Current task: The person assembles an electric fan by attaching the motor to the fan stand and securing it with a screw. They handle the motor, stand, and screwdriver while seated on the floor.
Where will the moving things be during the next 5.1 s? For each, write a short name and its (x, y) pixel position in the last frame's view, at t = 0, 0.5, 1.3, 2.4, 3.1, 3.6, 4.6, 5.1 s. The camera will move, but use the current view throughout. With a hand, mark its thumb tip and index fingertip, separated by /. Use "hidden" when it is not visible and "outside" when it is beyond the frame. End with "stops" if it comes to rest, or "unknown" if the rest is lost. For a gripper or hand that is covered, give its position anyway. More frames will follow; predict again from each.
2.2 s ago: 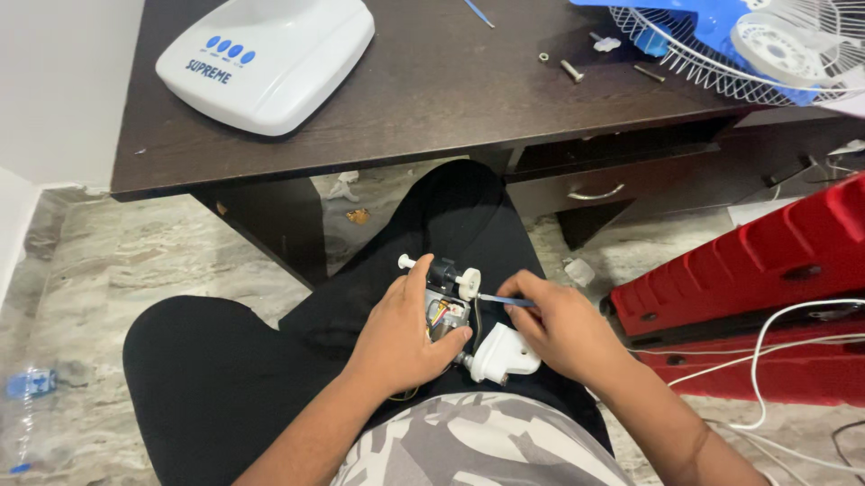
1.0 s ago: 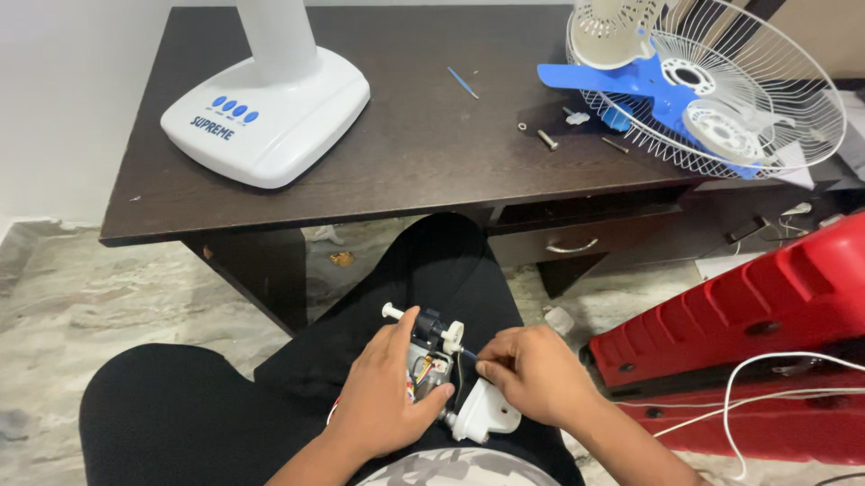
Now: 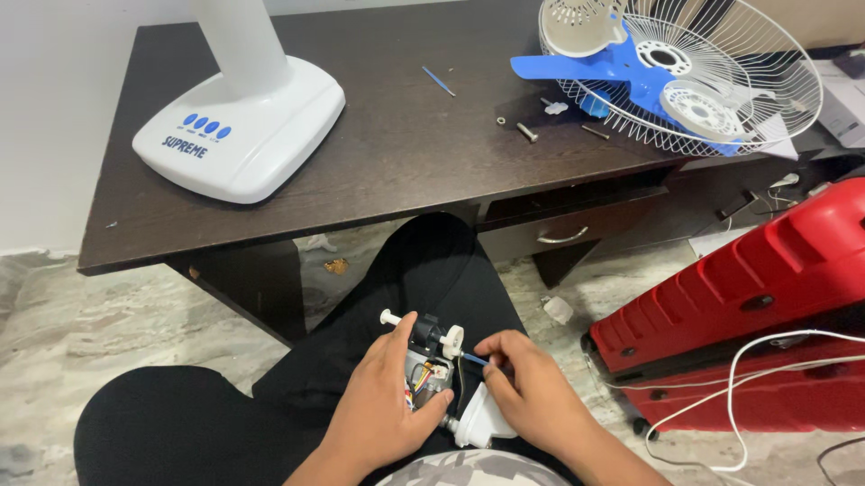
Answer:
grey fan motor with white bracket: (427, 378) (432, 382) (437, 386) (397, 363) (365, 408) (360, 429) (455, 370) (467, 385)
left hand: (444, 397)/(406, 316) (451, 411)/(416, 319) (453, 420)/(426, 321) (398, 350)/(367, 313) (407, 362)/(414, 359) (423, 401)/(424, 413) (456, 385)/(418, 350) (484, 429)/(437, 347)
right hand: (486, 369)/(484, 359) (491, 367)/(495, 367) (488, 370)/(492, 373) (499, 361)/(486, 346) (437, 378)/(436, 350) (451, 385)/(451, 360) (530, 326)/(524, 347) (551, 343)/(538, 360)

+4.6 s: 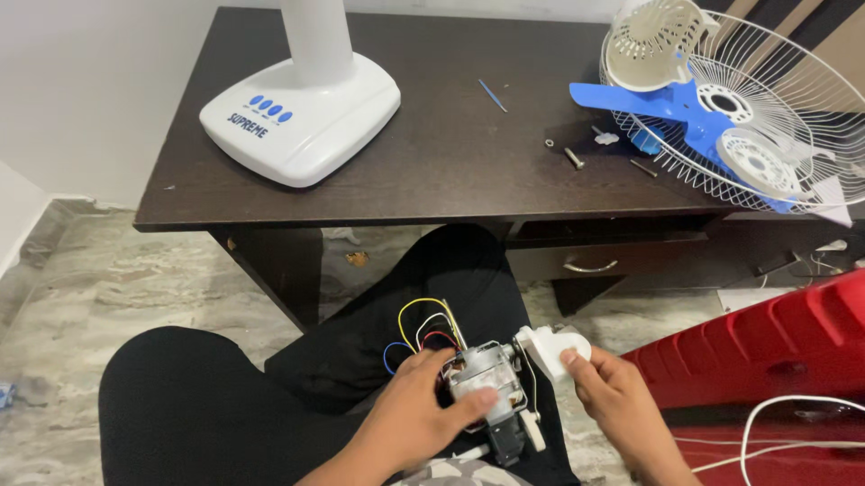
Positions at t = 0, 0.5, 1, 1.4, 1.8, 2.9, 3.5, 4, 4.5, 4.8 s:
grey fan motor with white bracket: (487, 385) (498, 404) (491, 393) (486, 391) (458, 385) (429, 366) (415, 344) (409, 341) (413, 342) (422, 349)
blue-handled screwdriver: hidden hidden hidden hidden hidden hidden (482, 387) (460, 398) stops
left hand: (491, 403)/(452, 359) (515, 453)/(476, 361) (500, 435)/(467, 332) (488, 407)/(494, 371) (481, 441)/(466, 348) (415, 349)/(435, 349) (397, 329)/(415, 322) (390, 321)/(418, 319) (393, 321)/(419, 322) (407, 337)/(426, 315)
right hand: (569, 353)/(559, 373) (590, 376)/(573, 389) (599, 377)/(581, 396) (589, 377)/(573, 385) (570, 401)/(556, 390) (547, 351)/(528, 363) (501, 400)/(496, 384) (473, 414)/(479, 403) (477, 410)/(480, 396) (478, 410)/(476, 407)

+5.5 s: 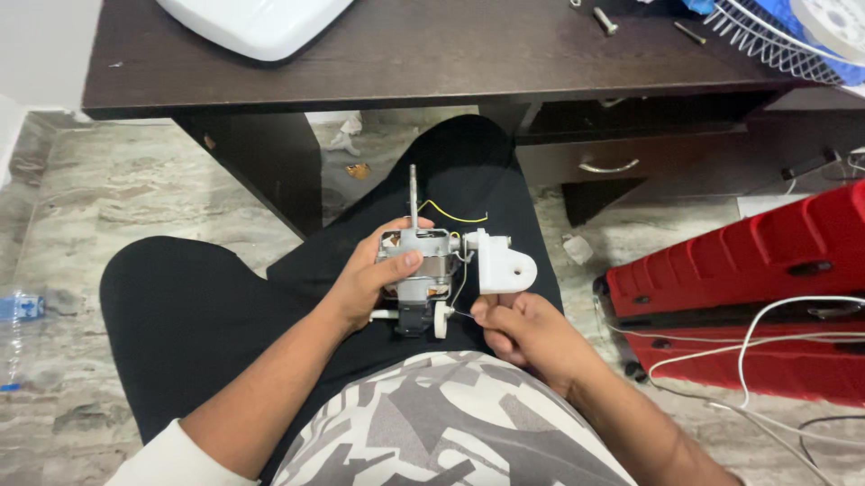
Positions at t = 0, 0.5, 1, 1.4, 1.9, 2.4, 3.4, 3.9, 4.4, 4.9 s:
grey fan motor with white bracket: (419, 267) (417, 268) (417, 271) (418, 264) (398, 250) (390, 252) hidden hidden hidden hidden
blue-handled screwdriver: (466, 315) (463, 312) (469, 314) (474, 304) (485, 304) (474, 310) (492, 44) (498, 31) stops
white Supreme fan stand: (254, 20) (254, 20) (254, 20) (254, 20) (254, 20) (254, 20) (254, 20) (254, 20) outside outside
left hand: (418, 257)/(429, 227) (411, 252)/(423, 230) (422, 277)/(425, 224) (413, 249)/(420, 225) (375, 220)/(400, 225) (362, 244)/(372, 226) unknown
right hand: (482, 319)/(473, 319) (475, 325)/(472, 312) (489, 312)/(478, 320) (493, 306)/(479, 315) (506, 306)/(498, 299) (510, 311)/(486, 310) (501, 84)/(496, 74) outside outside (299, 42)/outside

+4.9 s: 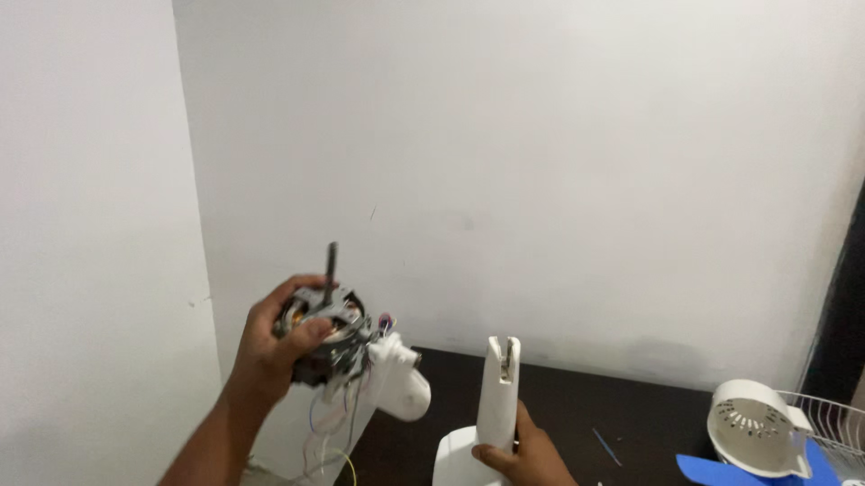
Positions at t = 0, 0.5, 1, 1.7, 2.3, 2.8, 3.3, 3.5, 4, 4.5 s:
grey fan motor with white bracket: (328, 337) (476, 254) (543, 239) (550, 254) (525, 258) (525, 267) (530, 272) stops
white Supreme fan stand: (492, 439) (505, 430) (505, 430) (503, 440) (519, 443) (521, 445) (498, 433) stops
left hand: (327, 326)/(337, 295) (503, 282)/(507, 235) (573, 296)/(576, 228) (540, 370)/(522, 349) (546, 362)/(507, 342) (545, 362)/(501, 332) (519, 317)/(519, 314) (513, 306)/(527, 321) (500, 302)/(532, 323) (496, 309)/(531, 326)
right hand: (476, 447)/(507, 397) (506, 334)/(510, 279) (509, 264)/(548, 216) (513, 263)/(588, 234) (491, 271)/(551, 229) (500, 282)/(558, 236) (506, 291)/(560, 245) (508, 293)/(558, 246) (523, 280)/(538, 256) (537, 283)/(538, 261)

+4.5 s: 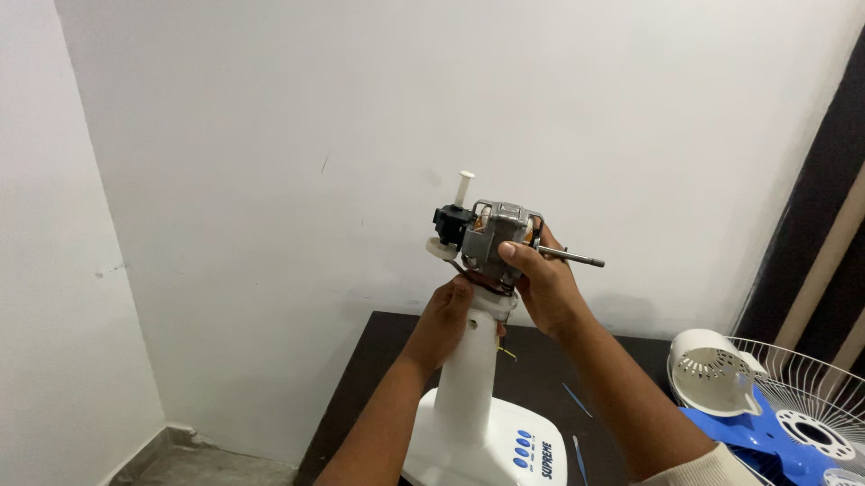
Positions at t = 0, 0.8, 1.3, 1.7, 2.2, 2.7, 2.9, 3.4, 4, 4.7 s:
grey fan motor with white bracket: (497, 240) (502, 240) (502, 242) (503, 241) (497, 235) (499, 235) (506, 239) (507, 233) (502, 225) (492, 213)
left hand: (462, 278)/(498, 294) (461, 281)/(498, 297) (459, 280)/(498, 292) (460, 280)/(499, 289) (466, 279)/(497, 282) (467, 279)/(492, 281) (472, 276)/(492, 278) (471, 270)/(481, 283) (477, 263)/(478, 271) (470, 252)/(474, 264)
right hand: (507, 248)/(506, 223) (522, 249)/(496, 228) (524, 252)/(490, 240) (526, 255)/(489, 240) (507, 249)/(500, 220) (493, 250)/(528, 202) (501, 257)/(544, 208) (477, 343)/(548, 292) (447, 375)/(483, 333) (500, 259)/(536, 232)

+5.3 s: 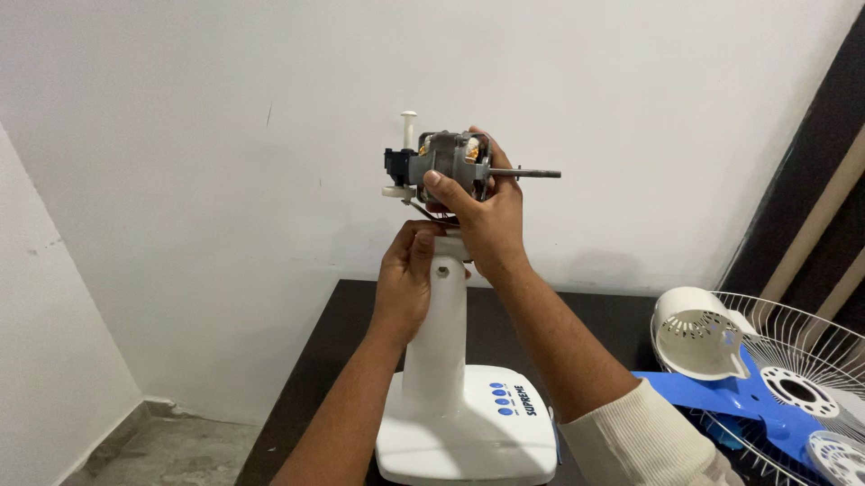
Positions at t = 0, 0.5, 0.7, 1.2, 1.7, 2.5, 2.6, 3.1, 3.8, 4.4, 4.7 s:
grey fan motor with white bracket: (449, 169) (442, 171) (446, 171) (439, 168) (460, 170) (448, 180) (457, 174) (449, 192) (432, 196) (435, 200) (441, 201)
white Supreme fan stand: (443, 390) (444, 394) (444, 393) (447, 392) (441, 391) (445, 393) (446, 389) (455, 385) (474, 382) (481, 387) (480, 392)
left hand: (425, 230)/(445, 238) (423, 238)/(447, 247) (428, 241)/(450, 246) (475, 295)/(444, 247) (468, 287)/(455, 241) (422, 216)/(469, 247) (433, 217)/(479, 246) (475, 269)/(482, 269) (482, 253)/(487, 245) stops
right hand: (433, 179)/(472, 133) (431, 184)/(466, 132) (435, 184)/(468, 132) (427, 184)/(464, 135) (454, 178)/(487, 146) (444, 190)/(479, 148) (453, 192)/(489, 154) (453, 223)/(492, 163) (421, 373)/(452, 335) stops

